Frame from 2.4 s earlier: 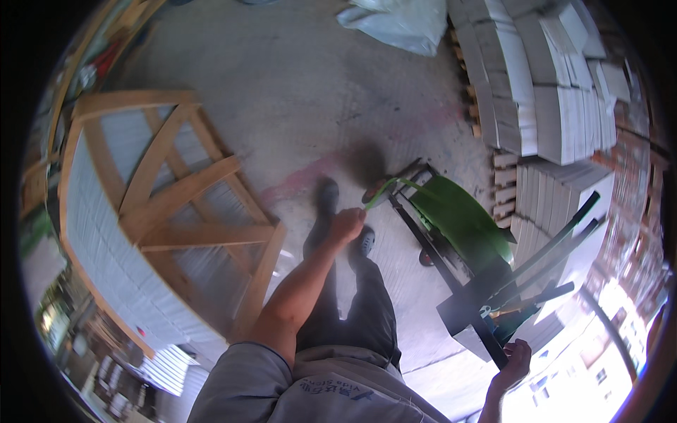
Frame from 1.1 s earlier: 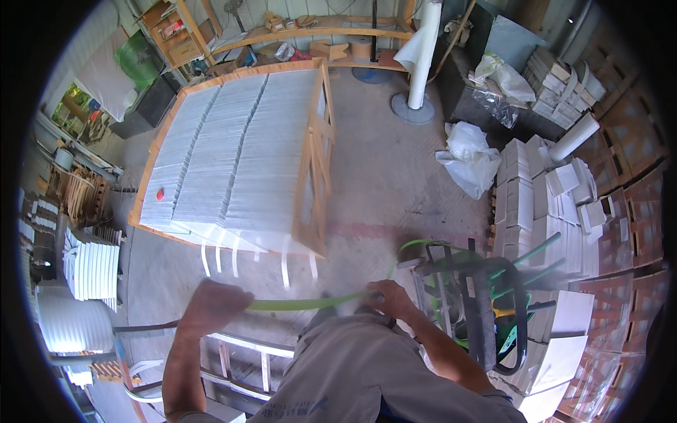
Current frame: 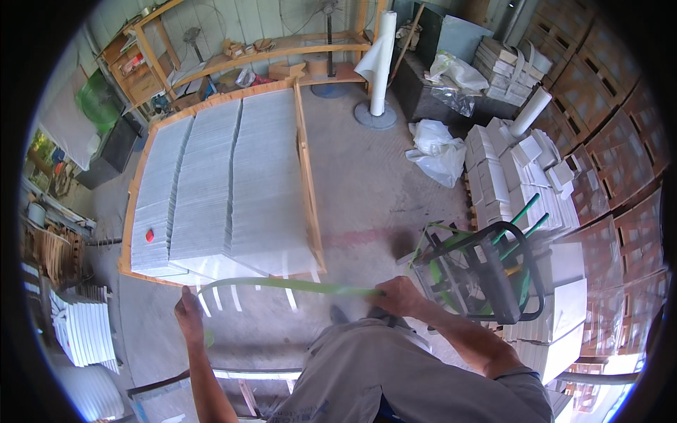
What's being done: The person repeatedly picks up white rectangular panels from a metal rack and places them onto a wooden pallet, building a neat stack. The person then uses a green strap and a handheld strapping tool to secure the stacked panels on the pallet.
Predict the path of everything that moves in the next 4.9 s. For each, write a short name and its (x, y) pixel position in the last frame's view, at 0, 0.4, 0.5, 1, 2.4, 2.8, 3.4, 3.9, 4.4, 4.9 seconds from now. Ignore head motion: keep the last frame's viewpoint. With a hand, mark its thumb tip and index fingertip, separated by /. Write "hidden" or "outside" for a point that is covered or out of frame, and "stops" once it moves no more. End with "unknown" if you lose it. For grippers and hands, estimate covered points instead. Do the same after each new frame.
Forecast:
green plastic strap: (286, 283) (233, 283) (213, 288) (341, 219) (381, 207) (390, 194) (369, 118) (367, 78) (340, 57) (351, 44)
left hand: (183, 289)/(193, 309) (141, 295)/(163, 300) (136, 296)/(158, 298) (221, 308)/(227, 309) (354, 240)/(349, 245) (382, 201)/(376, 200) (353, 119)/(355, 115) (357, 77)/(356, 71) (342, 54)/(347, 55) (305, 68)/(308, 70)
right hand: (370, 298)/(380, 298) (323, 303)/(336, 297) (310, 293)/(322, 287) (374, 239)/(382, 239) (415, 200)/(412, 199) (402, 195)/(401, 194) (382, 120)/(383, 122) (375, 82)/(375, 86) (354, 65)/(354, 70) (355, 47)/(356, 50)

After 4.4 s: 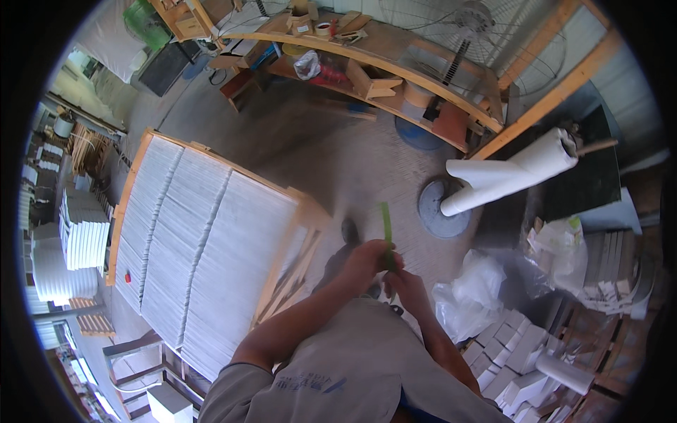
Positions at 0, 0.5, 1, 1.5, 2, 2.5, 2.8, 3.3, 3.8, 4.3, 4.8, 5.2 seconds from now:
green plastic strap: (388, 235) (455, 165) (416, 131) (391, 136) (362, 143) (334, 151) (328, 96) (304, 85) (304, 92) (329, 130) (308, 110) (308, 115)
left hand: (386, 247)/(396, 253) (329, 189)/(334, 192) (318, 279)/(323, 286) (349, 273)/(356, 278) (390, 245)/(397, 249) (352, 158)/(363, 166) (345, 105)/(355, 112) (323, 84)/(326, 91) (317, 89)/(326, 88) (319, 85)/(326, 88) (320, 111)/(326, 110) (323, 123)/(332, 124)
right hand: (395, 275)/(389, 282) (454, 185)/(450, 194) (419, 144)/(417, 150) (442, 151)/(443, 156) (417, 116)/(420, 120) (323, 91)/(327, 96) (296, 88)/(305, 100) (297, 74)/(304, 86) (299, 87)/(308, 91) (305, 101)/(314, 97) (291, 106)/(305, 104) (283, 108)/(296, 106)

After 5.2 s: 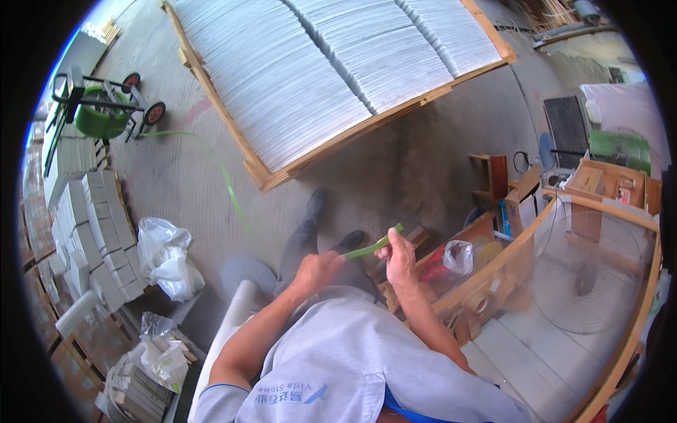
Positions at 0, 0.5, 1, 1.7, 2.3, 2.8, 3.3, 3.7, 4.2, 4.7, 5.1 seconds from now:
green plastic strap: (364, 251) (387, 253) (360, 272) (413, 288) (433, 300) (437, 215) (376, 277) (374, 279) (368, 272) (367, 274) (371, 257)
left hand: (344, 261)/(340, 266) (340, 265)/(332, 267) (330, 267)/(324, 265) (313, 258)/(300, 264) (302, 297)/(296, 296) (290, 317)/(279, 312) (284, 312)/(273, 313) (275, 308)/(265, 310) (275, 306)/(265, 308) (277, 307)/(266, 309) (284, 307)/(273, 310)
right hand: (394, 231)/(385, 246) (443, 232)/(432, 239) (419, 249)/(410, 269) (524, 273)/(514, 293) (555, 248)/(551, 255) (428, 229)/(420, 239) (399, 223)/(393, 233) (396, 230)/(389, 240) (395, 218)/(387, 228) (395, 219)/(387, 228) (382, 194)/(376, 205)

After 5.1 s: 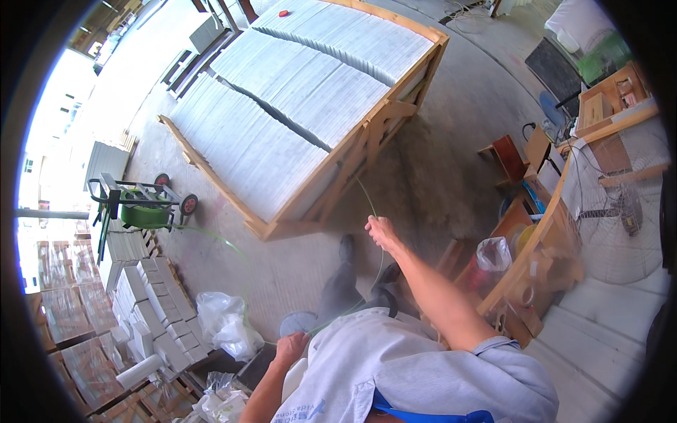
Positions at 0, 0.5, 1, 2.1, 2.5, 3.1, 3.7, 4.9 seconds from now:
green plastic strap: (378, 277) (356, 281) (356, 251) (319, 234) (220, 137) (159, 203) (199, 213) (166, 193)
left hand: (308, 337)/(301, 341) (308, 328)/(302, 331) (299, 280)/(296, 281) (287, 150)/(285, 154) (181, 162)/(182, 169) (154, 218)/(155, 225) (174, 259)/(174, 264) (155, 205)/(157, 206)
right hand: (370, 217)/(369, 228) (353, 211)/(354, 216) (357, 190)/(360, 194) (346, 193)/(349, 189) (358, 197)/(365, 200) (275, 205)/(279, 208) (225, 199)/(229, 208) (188, 164)/(181, 171)

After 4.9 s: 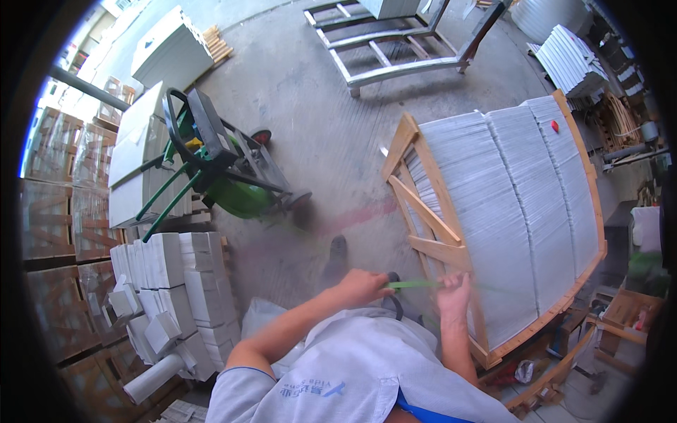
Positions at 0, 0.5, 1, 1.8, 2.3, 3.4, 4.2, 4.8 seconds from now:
green plastic strap: (415, 283) (423, 302) (420, 288) (447, 244) (496, 210) (530, 207) (474, 117) (450, 107)
left hand: (387, 290)/(379, 285) (300, 241)/(299, 237) (305, 246)/(299, 245) (401, 277)/(392, 273) (410, 243)/(408, 238) (389, 140)/(385, 142) (340, 78)/(337, 85) (355, 64)/(350, 71)
right hand: (469, 273)/(459, 276) (487, 257)/(479, 262) (486, 247)/(479, 251) (539, 223)/(532, 227) (590, 198)/(583, 202) (558, 260)/(556, 257) (508, 172)/(501, 167) (503, 166)/(494, 166)

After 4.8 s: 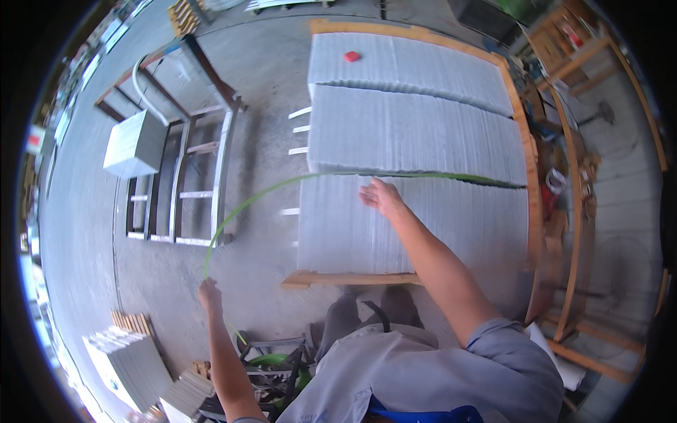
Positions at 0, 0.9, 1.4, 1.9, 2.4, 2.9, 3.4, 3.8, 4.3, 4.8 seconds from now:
green plastic strap: (280, 185) (267, 195) (292, 179) (348, 175) (359, 196) (369, 179) (379, 162) (343, 175) (341, 174) (334, 174)
left hand: (208, 280)/(214, 284) (242, 264)/(246, 269) (229, 257)/(229, 257) (221, 255)/(221, 255) (172, 246)/(173, 244) (174, 235)/(176, 230) (204, 227)/(204, 230) (195, 242)/(194, 245) (178, 219)/(177, 222) (181, 212)/(179, 215)
right hand: (373, 178)/(368, 185) (338, 220)/(339, 225) (437, 183)/(440, 175) (464, 185)/(464, 176) (472, 185)/(472, 183) (481, 185)/(482, 185) (471, 182)/(475, 186) (468, 181)/(471, 187) (461, 178)/(463, 183) (448, 177)/(451, 178)

